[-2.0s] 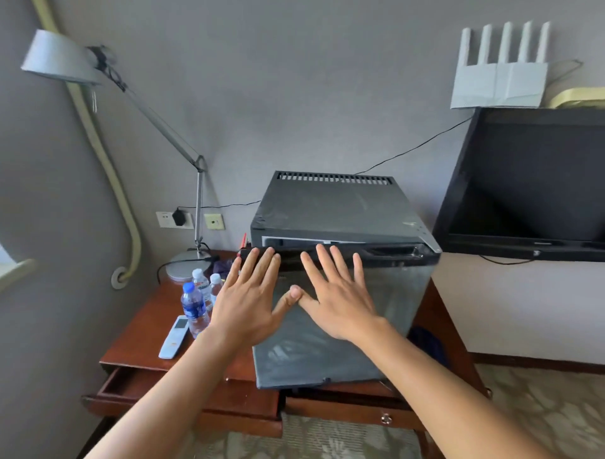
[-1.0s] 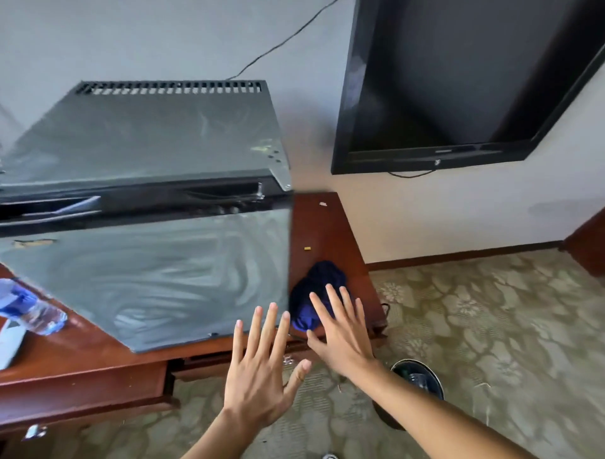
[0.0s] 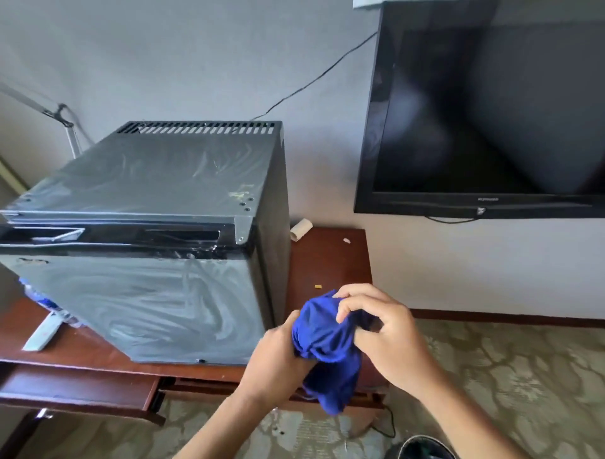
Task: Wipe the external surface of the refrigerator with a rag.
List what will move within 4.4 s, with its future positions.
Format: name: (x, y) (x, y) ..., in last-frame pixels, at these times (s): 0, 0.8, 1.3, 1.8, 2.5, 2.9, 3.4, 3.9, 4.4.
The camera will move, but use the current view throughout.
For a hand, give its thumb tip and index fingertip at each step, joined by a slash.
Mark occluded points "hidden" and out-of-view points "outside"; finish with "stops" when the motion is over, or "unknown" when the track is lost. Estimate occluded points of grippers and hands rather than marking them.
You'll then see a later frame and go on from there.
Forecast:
blue rag: (327, 348) (221, 193) (234, 170) (251, 125) (220, 154) (229, 124) (180, 187) (196, 122) (167, 184)
left hand: (322, 349)/(320, 315) (183, 227)/(176, 199) (188, 227)/(175, 187) (188, 223)/(179, 193) (153, 209)/(156, 189) (147, 202)/(157, 183) (126, 192)/(149, 168) (121, 180)/(143, 170) (64, 191)/(70, 165)
right hand: (359, 336)/(342, 328) (197, 213)/(216, 160) (210, 168)/(233, 157) (238, 124)/(253, 127) (202, 148)/(226, 147) (218, 126)/(230, 124) (148, 194)/(157, 176) (185, 124)/(201, 122) (87, 209)/(100, 190)

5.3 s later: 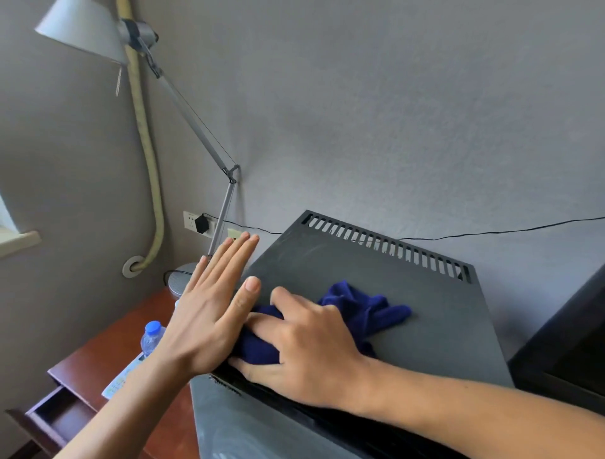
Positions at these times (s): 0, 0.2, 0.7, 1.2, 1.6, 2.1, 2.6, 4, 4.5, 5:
blue rag: (326, 320) (332, 283) (324, 227) (307, 280) (462, 296) outside (253, 368) outside outside (480, 284)
left hand: (253, 276)/(258, 234) (255, 276)/(259, 236) (270, 286)/(273, 238) (241, 278)/(248, 231) (284, 321)/(294, 277) (279, 345)/(301, 298) (213, 273)/(246, 280) (518, 386)/(497, 337) (492, 324)/(485, 301) (494, 323)/(487, 300)
right hand: (233, 360)/(245, 326) (256, 285)/(264, 261) (284, 221)/(294, 216) (251, 293)/(260, 266) (451, 297)/(462, 284) outside/(471, 453) (177, 363)/(205, 320) outside outside/(550, 419) (489, 280)/(478, 276)

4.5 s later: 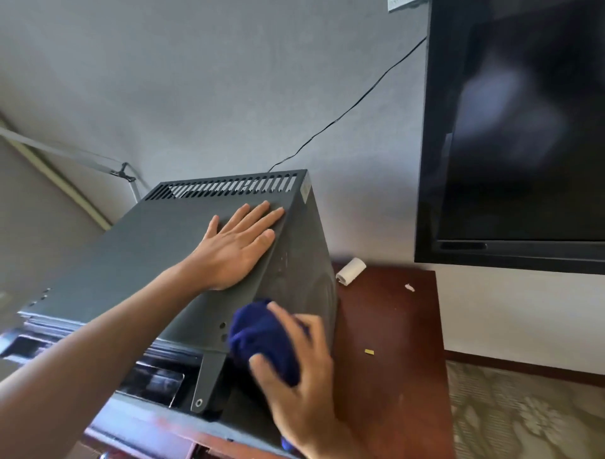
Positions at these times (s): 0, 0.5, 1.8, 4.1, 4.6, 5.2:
blue rag: (265, 343) (316, 185) (300, 322) hidden hidden (277, 411)
left hand: (271, 228)/(282, 206) (269, 228)/(283, 205) (279, 233)/(284, 205) (280, 243)/(289, 208) (279, 236)/(282, 208) (36, 323)/(63, 292)
right hand: (258, 347)/(274, 302) (316, 178)/(317, 177) (290, 329)/(299, 318) unknown

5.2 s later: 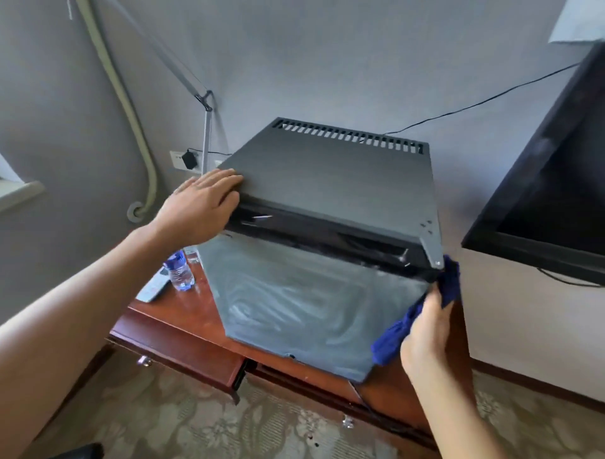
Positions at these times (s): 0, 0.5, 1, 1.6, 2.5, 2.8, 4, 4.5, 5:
blue rag: (421, 308) (358, 390) (288, 365) (384, 316) (411, 306) (230, 295) (179, 308) (215, 365) (244, 327)
gray mini refrigerator door: (302, 298) (302, 298) (287, 315) (276, 312) (279, 316) (293, 309) (293, 309) (299, 303) (298, 301)
left hand: (238, 192)/(239, 177) (218, 204)/(230, 180) (189, 232)/(194, 217) (220, 232)/(226, 240) (231, 228)/(241, 242) (234, 227)/(249, 234) (231, 235)/(250, 233) (236, 228)/(245, 228) (235, 226)/(250, 223)
right hand: (428, 278)/(431, 273) (385, 345)/(387, 343) (285, 352)/(292, 320) (402, 297)/(415, 292) (435, 295)/(449, 297) (222, 272)/(255, 275) (172, 291)/(196, 292) (208, 353)/(225, 354) (247, 309)/(273, 322)

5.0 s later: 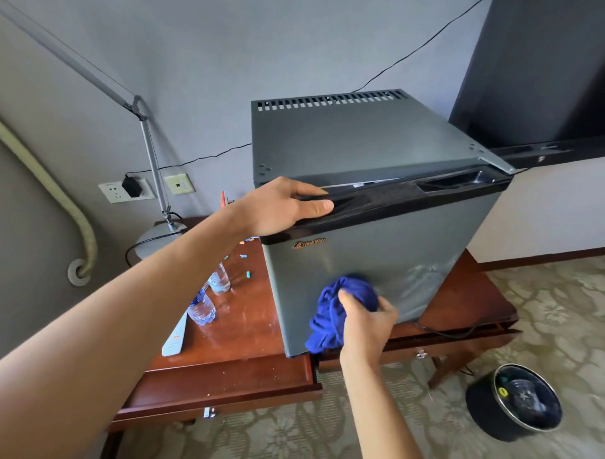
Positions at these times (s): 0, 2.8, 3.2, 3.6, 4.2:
blue rag: (338, 310) (352, 359) (346, 351) (470, 320) (456, 176)
gray mini refrigerator door: (369, 265) (378, 277) (373, 273) (366, 271) (354, 259)
left hand: (329, 206)/(329, 201) (407, 213)/(353, 229) (391, 201)/(343, 216) (367, 181)/(340, 152) (298, 195)/(273, 161)
right hand: (339, 291)/(358, 294) (366, 336)/(354, 353) (377, 320)/(356, 311) (492, 283)/(474, 284) (398, 167)/(414, 165)

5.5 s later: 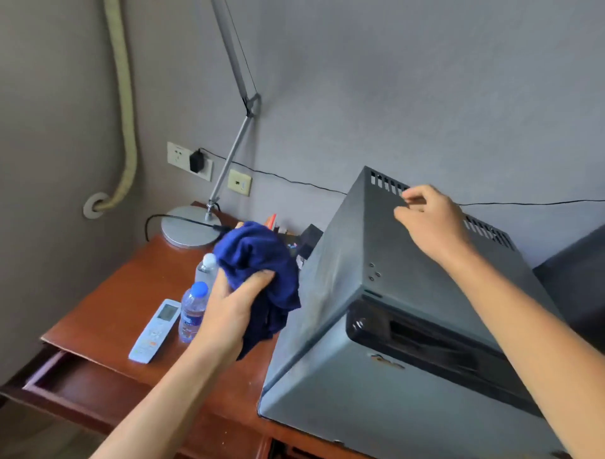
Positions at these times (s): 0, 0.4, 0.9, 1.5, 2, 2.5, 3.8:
blue rag: (260, 279) (330, 269) (356, 161) (329, 296) (342, 188) (306, 321) (297, 296)
left hand: (272, 272)/(271, 267) (352, 288)/(336, 236) (367, 159)/(366, 168) (342, 300)/(350, 287) (349, 185)/(348, 200) (318, 326)/(323, 322) (303, 297)/(307, 305)
right hand: (397, 210)/(399, 197) (378, 212)/(388, 202) (373, 209)/(385, 196) (375, 212)/(385, 196) (373, 207)/(381, 192) (363, 192)/(375, 186) (339, 184)/(369, 173)

